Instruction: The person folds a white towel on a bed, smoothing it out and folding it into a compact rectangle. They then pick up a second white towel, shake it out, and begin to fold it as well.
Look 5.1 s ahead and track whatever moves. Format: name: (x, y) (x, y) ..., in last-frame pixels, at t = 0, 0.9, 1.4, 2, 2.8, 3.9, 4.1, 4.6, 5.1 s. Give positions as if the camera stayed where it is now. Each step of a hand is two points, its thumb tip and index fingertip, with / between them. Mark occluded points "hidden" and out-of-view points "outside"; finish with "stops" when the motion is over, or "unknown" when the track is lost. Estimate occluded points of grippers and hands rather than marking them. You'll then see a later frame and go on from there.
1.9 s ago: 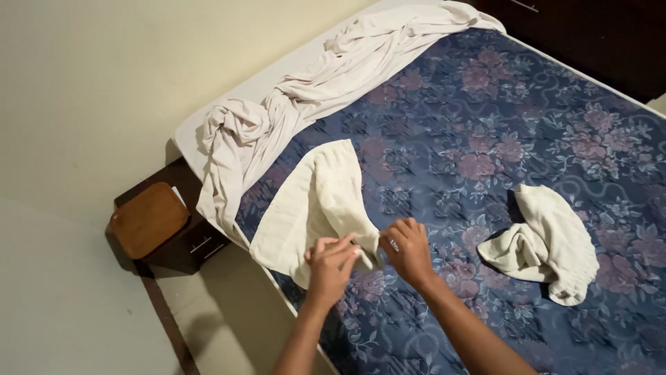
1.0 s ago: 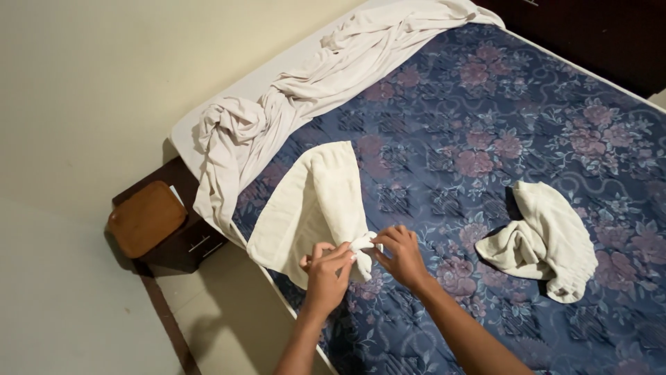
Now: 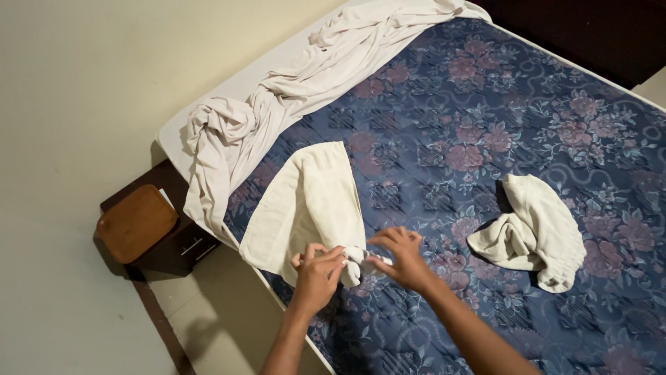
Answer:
white towel: (308, 214) (315, 222) (313, 221) (303, 215) (305, 213) (312, 223) (310, 223) (300, 218) (285, 215)
left hand: (344, 266)/(347, 259) (259, 255)/(258, 246) (222, 257)/(220, 253) (345, 250)/(344, 241) (339, 242)/(336, 238) (351, 257)/(355, 250) (363, 257)/(367, 250) (350, 252)/(352, 245) (335, 237)/(336, 233)
right hand: (370, 262)/(367, 246) (416, 237)/(415, 230) (424, 235)/(422, 228) (374, 241)/(376, 236) (372, 249)/(369, 239) (378, 252)/(373, 244) (372, 251)/(375, 243) (365, 248)/(365, 240) (351, 246)/(357, 235)

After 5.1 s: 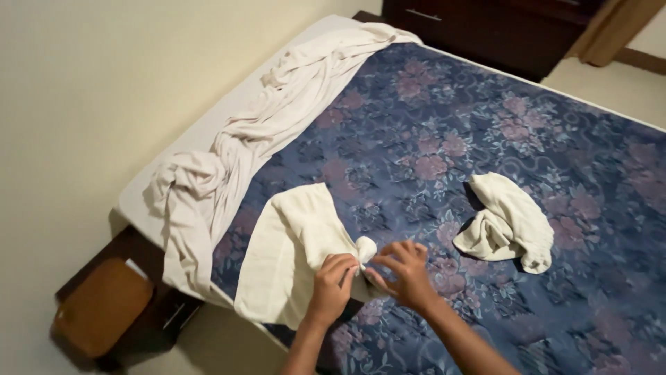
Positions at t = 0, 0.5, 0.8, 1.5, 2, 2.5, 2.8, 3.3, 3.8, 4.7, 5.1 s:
white towel: (299, 256) (286, 250) (285, 246) (284, 247) (288, 249) (285, 251) (286, 251) (292, 251) (293, 252) (304, 248) (302, 251)
left hand: (354, 267)/(355, 263) (341, 254)/(344, 247) (341, 247)/(343, 241) (325, 238)/(327, 233) (282, 217)/(282, 212) (249, 210)/(248, 205) (250, 206)/(249, 201) (246, 206)/(246, 202) (240, 210)/(239, 207) (258, 205)/(262, 195) (253, 209)/(256, 196)
right hand: (370, 272)/(374, 261) (353, 256)/(350, 248) (354, 251)/(354, 243) (346, 245)/(348, 234) (356, 249)/(352, 240) (366, 244)/(362, 224) (360, 239)/(359, 233) (368, 258)/(369, 243) (381, 231)/(381, 228) (406, 214)/(406, 206) (398, 212)/(394, 196)

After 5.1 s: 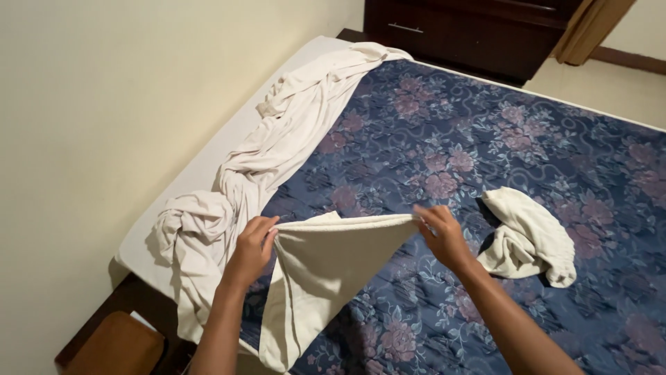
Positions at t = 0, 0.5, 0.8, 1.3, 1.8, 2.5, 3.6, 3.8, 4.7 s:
white towel: (326, 271) (322, 272) (322, 264) (353, 309) (369, 330) (399, 338) (415, 336) stops
left hand: (275, 231)/(276, 219) (283, 278)/(282, 272) (306, 320)/(303, 311) outside outside outside outside outside outside
right hand: (417, 224)/(413, 209) (421, 230)/(420, 221) (436, 250)/(433, 240) (488, 304)/(482, 294) (516, 365)/(511, 353) (564, 352)/(561, 344) outside outside outside/(582, 368)

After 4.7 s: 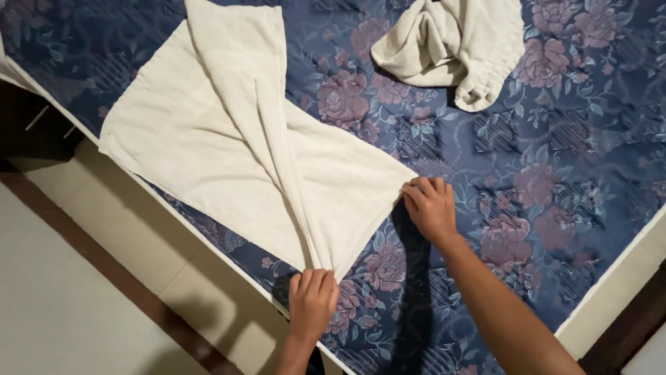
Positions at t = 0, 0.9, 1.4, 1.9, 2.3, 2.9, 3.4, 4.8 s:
white towel: (258, 138) (259, 149) (259, 149) (259, 149) (259, 149) (259, 149) (252, 140) (247, 149)
left hand: (335, 281)/(332, 274) (329, 298)/(326, 260) (301, 292)/(304, 271) (212, 242)/(213, 214) (188, 186)/(189, 157) (213, 65)/(220, 46) (256, 42)/(264, 23) (96, 117)/(97, 103)
right hand: (405, 196)/(404, 188) (379, 246)/(363, 215) (364, 229)/(364, 212) (342, 210)/(350, 185) (323, 174)/(333, 149) (277, 84)/(287, 65) (264, 58)/(284, 45) (134, 134)/(128, 119)

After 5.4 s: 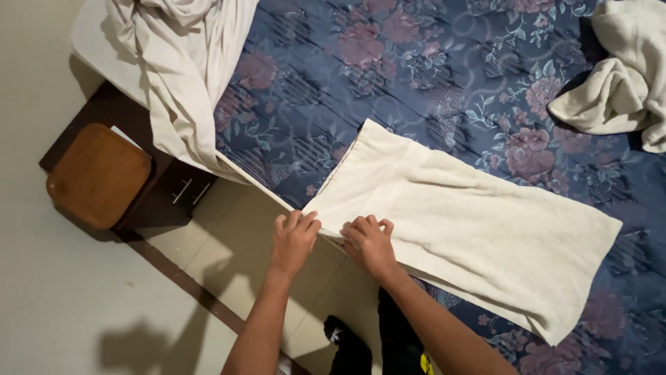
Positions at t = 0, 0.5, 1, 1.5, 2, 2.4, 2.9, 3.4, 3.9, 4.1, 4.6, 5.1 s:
white towel: (463, 229) (456, 222) (456, 222) (462, 219) (459, 208) (459, 208) (459, 208) (448, 212) (445, 211) (448, 210) (453, 222) (448, 222)
left hand: (315, 234)/(317, 226) (344, 235)/(344, 221) (369, 170)/(369, 154) (355, 135)/(359, 126) (391, 157)/(389, 134) (430, 220)/(435, 198) (430, 264)/(447, 232) (427, 258)/(442, 231) (427, 255)/(439, 230) (428, 258)/(438, 232) (421, 273)/(437, 253) (411, 265)/(428, 248)
right hand: (348, 244)/(343, 233) (403, 249)/(407, 226) (455, 205)/(467, 183) (453, 200)/(464, 177) (454, 200)/(462, 178) (454, 202)/(463, 181) (474, 255)/(486, 229) (465, 253)/(476, 229) (461, 251)/(472, 227) (459, 258)/(476, 229) (471, 292)/(471, 253) (500, 292)/(489, 263)

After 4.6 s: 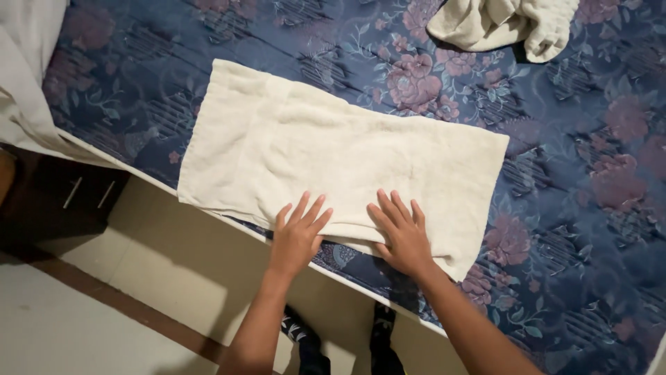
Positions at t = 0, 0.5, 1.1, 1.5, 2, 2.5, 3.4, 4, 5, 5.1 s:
left hand: (319, 235)/(331, 210) (310, 228)/(324, 206) (322, 234)/(328, 210) (377, 247)/(400, 221) (398, 259)/(399, 225) (354, 145)/(354, 129) (347, 98)/(347, 90) (337, 110)/(334, 91) (343, 163)/(349, 136) (343, 163)/(348, 135)
right hand: (377, 246)/(370, 204) (405, 241)/(388, 212) (454, 260)/(442, 229) (458, 273)/(457, 232) (449, 270)/(466, 235) (417, 186)/(435, 155) (411, 185)/(426, 158) stops

